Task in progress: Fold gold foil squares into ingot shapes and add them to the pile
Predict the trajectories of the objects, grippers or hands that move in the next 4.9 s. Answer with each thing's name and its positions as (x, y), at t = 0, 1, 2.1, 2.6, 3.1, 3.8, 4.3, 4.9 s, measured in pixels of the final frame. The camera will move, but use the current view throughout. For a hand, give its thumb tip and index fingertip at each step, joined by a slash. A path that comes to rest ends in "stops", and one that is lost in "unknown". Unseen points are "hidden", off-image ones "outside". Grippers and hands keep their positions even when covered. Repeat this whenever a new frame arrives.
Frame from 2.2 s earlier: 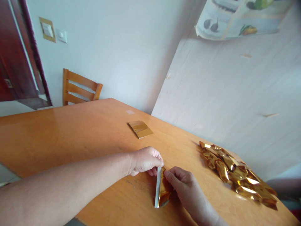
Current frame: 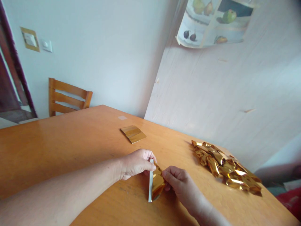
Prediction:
partly folded gold foil sheet: (156, 182) (158, 179) (154, 186) (152, 189) (159, 176) (161, 176) (160, 173) (160, 176)
left hand: (157, 170)/(156, 166) (158, 173)/(158, 165) (153, 183)/(160, 171) (155, 183)/(160, 172) (150, 166)/(151, 172) (157, 186)/(158, 187) (157, 187)/(158, 187) (155, 181)/(157, 186)
right hand: (163, 170)/(164, 183) (162, 169)/(165, 178) (163, 171)/(163, 169) (160, 182)/(164, 185) (169, 177)/(172, 183) (171, 180)/(169, 180) (169, 180)/(166, 183) (168, 178)/(165, 183)

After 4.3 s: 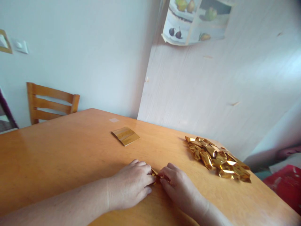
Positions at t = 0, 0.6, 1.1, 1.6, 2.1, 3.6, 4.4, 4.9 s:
partly folded gold foil sheet: (155, 174) (154, 177) (152, 177) (151, 175) (152, 177) outside hidden hidden
left hand: (151, 189)/(153, 189) (149, 183)/(151, 188) (145, 172)/(151, 172) (143, 170)/(150, 167) (148, 170)/(147, 170) outside unknown
right hand: (164, 180)/(161, 183) (163, 178)/(160, 183) (162, 180)/(156, 182) (161, 180)/(158, 186) (161, 179)/(159, 187) outside unknown

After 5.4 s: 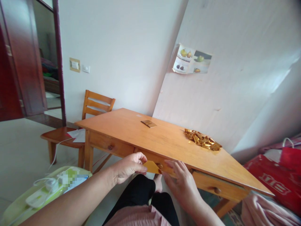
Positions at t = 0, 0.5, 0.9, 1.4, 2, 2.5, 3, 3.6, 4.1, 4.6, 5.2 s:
partly folded gold foil sheet: (152, 167) (152, 174) (153, 176) (153, 181) (152, 180) (152, 179) (151, 176) (150, 180) (150, 181) (150, 178) (153, 174)
left hand: (148, 171)/(147, 163) (149, 174)/(149, 167) (149, 169)/(149, 168) (157, 174)/(152, 174) (153, 172)/(151, 173) (148, 166)/(151, 173) (148, 166)/(147, 169) (148, 170)/(150, 170) (153, 175)/(151, 179) (153, 172)/(152, 177) (153, 171)/(152, 176)
right hand: (165, 172)/(164, 163) (157, 177)/(154, 179) (157, 177)/(157, 185) (155, 179)/(155, 187) (155, 179)/(155, 188) (155, 179)/(157, 188) (158, 175)/(157, 184) (158, 177)/(159, 190) (159, 175)/(157, 184) (161, 171)/(160, 175) (158, 170)/(157, 171)

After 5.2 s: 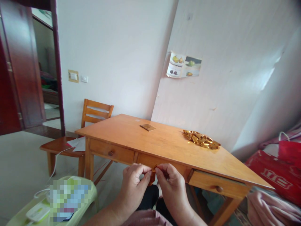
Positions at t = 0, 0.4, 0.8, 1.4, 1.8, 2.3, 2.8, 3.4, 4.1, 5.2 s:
partly folded gold foil sheet: (152, 175) (153, 175) (153, 175) (152, 178) (149, 182) (150, 180) (153, 177) (153, 177) (152, 183) (152, 189)
left hand: (152, 172)/(152, 177) (153, 172)/(152, 177) (152, 173)/(152, 177) (152, 172)/(152, 177) (152, 173)/(153, 176) (152, 172)/(153, 176) (153, 173)/(152, 177) (152, 175)/(152, 178) (154, 175)/(154, 180) (157, 180)/(156, 187)
right hand: (158, 170)/(157, 172) (158, 169)/(158, 173) (157, 170)/(158, 176) (156, 170)/(156, 178) (159, 169)/(159, 174) (159, 170)/(159, 171) (157, 171)/(157, 172) (158, 170)/(158, 175) (157, 170)/(159, 175) (160, 170)/(160, 179)

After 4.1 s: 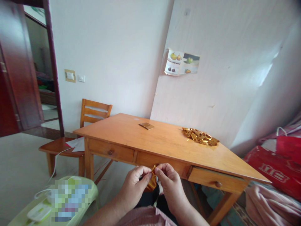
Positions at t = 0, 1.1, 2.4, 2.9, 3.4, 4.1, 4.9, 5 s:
partly folded gold foil sheet: (151, 180) (152, 186) (151, 188) (150, 183) (154, 181) (155, 179) (154, 172) (154, 172)
left hand: (153, 173)/(153, 177) (156, 177)/(155, 184) (147, 182)/(147, 186) (143, 174)/(144, 171) (145, 164)/(147, 163) (151, 165)/(151, 166) (154, 163)/(153, 164) (154, 163)/(153, 164)
right hand: (156, 167)/(158, 172) (159, 167)/(159, 177) (157, 176)/(158, 186) (157, 176)/(156, 179) (153, 175)/(155, 184) (155, 170)/(156, 177) (156, 168)/(155, 174) (156, 168)/(154, 174)

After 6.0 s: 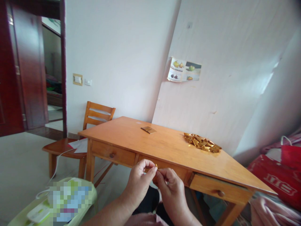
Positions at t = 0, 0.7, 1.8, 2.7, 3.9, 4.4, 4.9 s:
partly folded gold foil sheet: (155, 176) (155, 179) (155, 188) (153, 178) (152, 176) (154, 178) (154, 175)
left hand: (157, 167)/(155, 168) (158, 167)/(156, 171) (156, 171)/(154, 177) (152, 162)/(150, 167) (152, 167)/(151, 170) (151, 166)/(153, 172) (150, 165)/(151, 169)
right hand: (157, 173)/(156, 179) (157, 175)/(156, 182) (158, 177)/(155, 183) (159, 175)/(156, 185) (161, 177)/(159, 186) (164, 177)/(163, 188) (163, 174)/(163, 184)

